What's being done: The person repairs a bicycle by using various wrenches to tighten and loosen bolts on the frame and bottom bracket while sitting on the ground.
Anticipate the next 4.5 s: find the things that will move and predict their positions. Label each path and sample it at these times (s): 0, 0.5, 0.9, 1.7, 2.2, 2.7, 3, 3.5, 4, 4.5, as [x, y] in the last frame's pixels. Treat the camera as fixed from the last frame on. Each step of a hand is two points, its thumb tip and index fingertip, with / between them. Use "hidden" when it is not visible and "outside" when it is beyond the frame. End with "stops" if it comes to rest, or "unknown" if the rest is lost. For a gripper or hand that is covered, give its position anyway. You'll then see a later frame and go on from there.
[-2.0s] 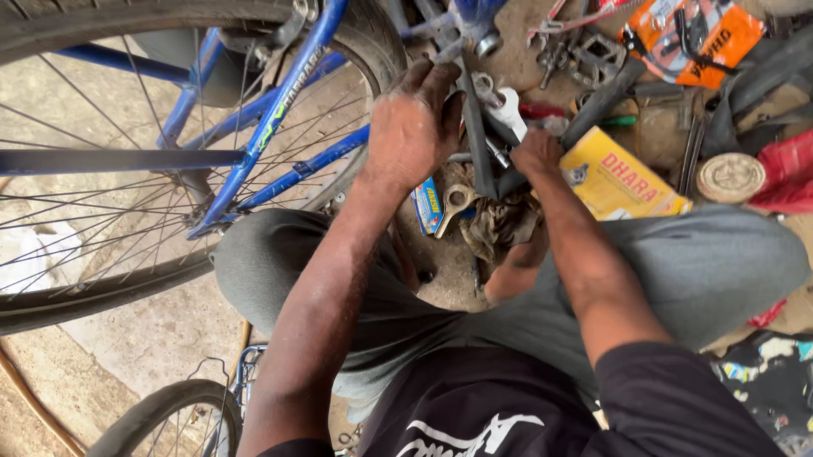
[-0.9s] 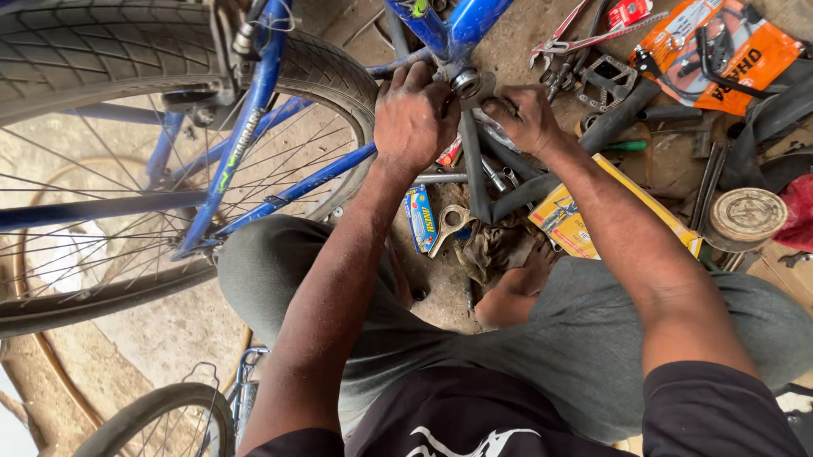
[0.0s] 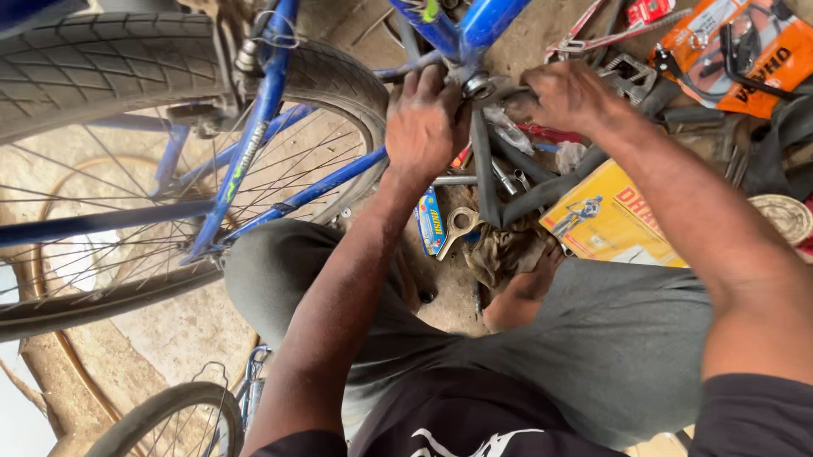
large silver open-ended wrench: [511, 93] [524, 78] [543, 64] [588, 41] [606, 31] [524, 136] [538, 128] [552, 91] [525, 111] [505, 88]
blue bicycle: [260, 117] [259, 111] [266, 95] [275, 101] [275, 101] [283, 120] [278, 123] [291, 115] stops
left hand: [471, 101]/[458, 89] [474, 100]/[460, 84] [511, 95]/[518, 53] [551, 65]/[550, 57] [551, 66]/[554, 55] [454, 122]/[451, 106] [441, 116]/[437, 99] [487, 114]/[481, 109] [492, 106]/[488, 107] [489, 104]/[487, 114]
right hand: [511, 101]/[528, 83] [529, 92]/[560, 64] [564, 75]/[563, 73] [628, 51]/[631, 27] [682, 50]/[676, 36] [574, 130]/[567, 122] [590, 131]/[587, 107] [549, 105]/[553, 96] [520, 112]/[525, 108] [503, 97]/[527, 86]

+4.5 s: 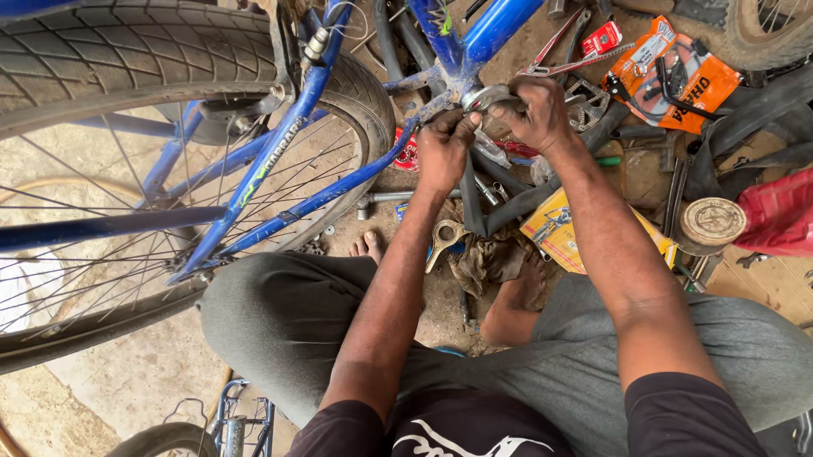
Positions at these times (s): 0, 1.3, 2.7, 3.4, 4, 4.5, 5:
large silver open-ended wrench: [499, 99] [566, 116] [468, 228] [438, 323] stops
blue bicycle: [290, 124] [290, 124] [290, 124] [290, 124] [290, 124] [227, 190] [237, 176]
left hand: [478, 116]/[473, 126] [481, 114]/[473, 125] [458, 103]/[489, 98] [468, 107]/[486, 105] [504, 191]/[487, 176] [395, 160]/[376, 138] [370, 145]/[356, 121]
right hand: [490, 110]/[507, 101] [502, 118]/[521, 109] [464, 200]/[458, 199] [492, 163]/[490, 159] [497, 169]/[484, 168] [419, 164]/[428, 140] [419, 166]/[425, 144]

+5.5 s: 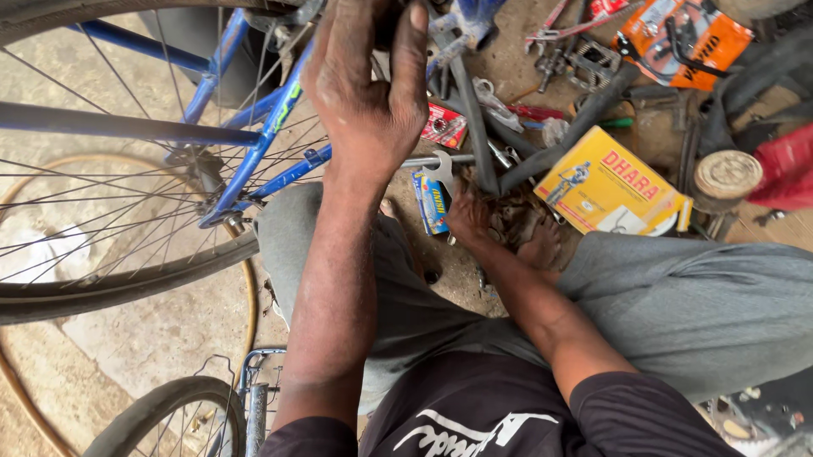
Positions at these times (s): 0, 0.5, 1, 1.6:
large silver open-ended wrench: [451, 188] [642, 251] outside [717, 94]
blue bicycle: [273, 114] [296, 100] [352, 26] outside
left hand: [412, 8]/outside [514, 22]/[492, 22] outside [558, 123]/[566, 102]
right hand: [455, 201]/[460, 179] [545, 199]/[541, 189] [720, 90]/[699, 97] [631, 130]/[621, 139]

